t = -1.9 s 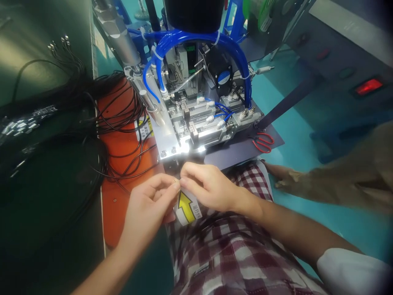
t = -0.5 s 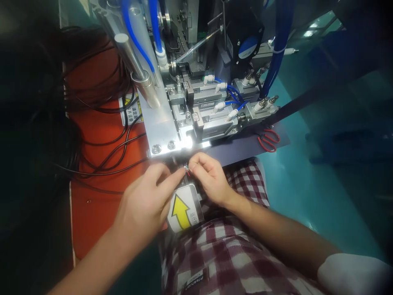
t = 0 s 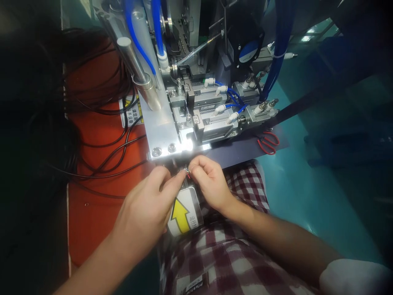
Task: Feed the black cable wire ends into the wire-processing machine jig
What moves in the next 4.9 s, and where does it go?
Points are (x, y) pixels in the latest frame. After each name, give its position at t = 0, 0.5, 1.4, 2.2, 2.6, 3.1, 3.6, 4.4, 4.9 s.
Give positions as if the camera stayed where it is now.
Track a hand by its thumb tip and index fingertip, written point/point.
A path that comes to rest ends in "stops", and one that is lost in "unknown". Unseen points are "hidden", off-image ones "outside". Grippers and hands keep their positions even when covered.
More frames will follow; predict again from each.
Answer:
right hand: (191, 168)/(195, 177) (190, 171)/(194, 177) (190, 169)/(195, 176) (188, 165)/(194, 171) (189, 167)/(191, 172) (193, 166)/(195, 175) (194, 173)/(194, 178) (191, 165)/(194, 175) (194, 159)/(195, 175)

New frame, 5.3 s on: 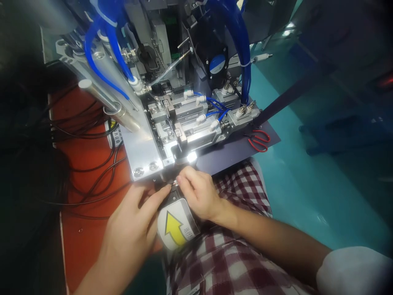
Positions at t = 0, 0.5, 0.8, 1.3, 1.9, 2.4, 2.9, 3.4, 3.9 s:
thin black cable with stripped wire ends: (85, 217) (87, 215) (84, 216) (80, 221) (57, 216) (71, 225) (70, 226) (69, 224) (67, 229)
left hand: (156, 202)/(168, 190) (159, 202)/(168, 189) (157, 202)/(168, 189) (153, 202)/(167, 190) (137, 211)/(141, 208) (127, 225)/(143, 203) stops
right hand: (178, 179)/(183, 189) (178, 176)/(185, 188) (179, 175)/(184, 187) (179, 175)/(185, 187) (180, 176)/(188, 188) (196, 175)/(195, 188) (179, 179)/(190, 190) (182, 177)/(193, 188) (224, 194)/(230, 204)

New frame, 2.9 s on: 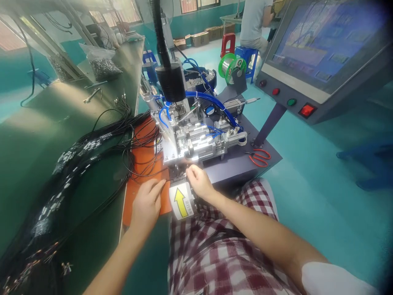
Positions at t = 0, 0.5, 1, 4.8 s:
thin black cable with stripped wire ends: (136, 180) (135, 180) (135, 181) (116, 173)
left hand: (157, 190)/(166, 181) (156, 190)/(166, 182) (157, 191)/(165, 182) (130, 202)/(136, 204)
right hand: (187, 170)/(193, 178) (189, 170)/(195, 178) (219, 190)/(225, 201) (218, 208)/(218, 209)

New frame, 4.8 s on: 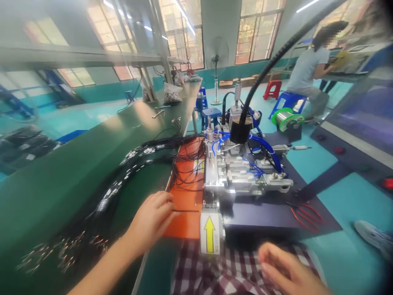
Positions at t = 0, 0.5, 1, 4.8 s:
thin black cable with stripped wire ends: (171, 182) (179, 195) (183, 192) (178, 189)
left hand: (176, 212)/(176, 215) (212, 217)/(217, 204) (219, 203)/(216, 207) (219, 205)/(218, 211)
right hand: (253, 259)/(251, 261) (217, 215)/(219, 209) (219, 200)/(222, 204) unknown

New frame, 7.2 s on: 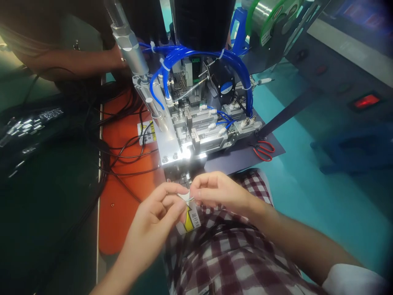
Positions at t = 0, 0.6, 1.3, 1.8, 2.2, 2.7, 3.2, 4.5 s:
left hand: (186, 197)/(185, 196) (188, 201)/(189, 197) (185, 199)/(186, 197) (182, 196)/(182, 198) (184, 196)/(183, 194) (186, 198)/(184, 197) (181, 193)/(176, 200) (188, 200)/(182, 202)
right hand: (191, 197)/(193, 200) (193, 199)/(196, 198) (191, 197)/(190, 195) (191, 198)/(191, 200) (187, 195)/(191, 198) (186, 199)/(191, 201) (181, 197)/(191, 202) (192, 197)/(195, 201)

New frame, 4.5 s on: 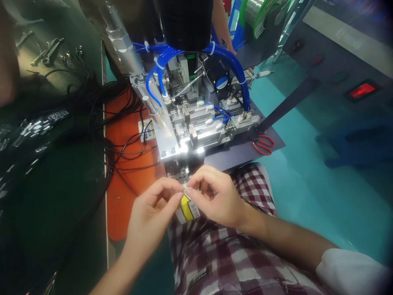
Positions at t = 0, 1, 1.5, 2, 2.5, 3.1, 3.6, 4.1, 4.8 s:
thin black cable with stripped wire ends: (126, 182) (127, 183) (123, 181) (127, 175) (127, 171) (126, 170) (125, 185) stops
left hand: (185, 191)/(181, 193) (184, 192)/(180, 193) (181, 186)/(176, 194) (184, 181)/(180, 191) (188, 175)/(183, 180) (185, 169)/(181, 174) (176, 178)/(184, 173) (173, 181)/(184, 174) (172, 179)/(184, 172)
right hand: (189, 188)/(192, 192) (186, 186)/(188, 191) (181, 186)/(185, 191) (185, 180)/(191, 186) (190, 172)/(192, 181) (186, 170)/(189, 177) (185, 169)/(196, 174) (184, 171)/(194, 174) (188, 171)/(193, 174)

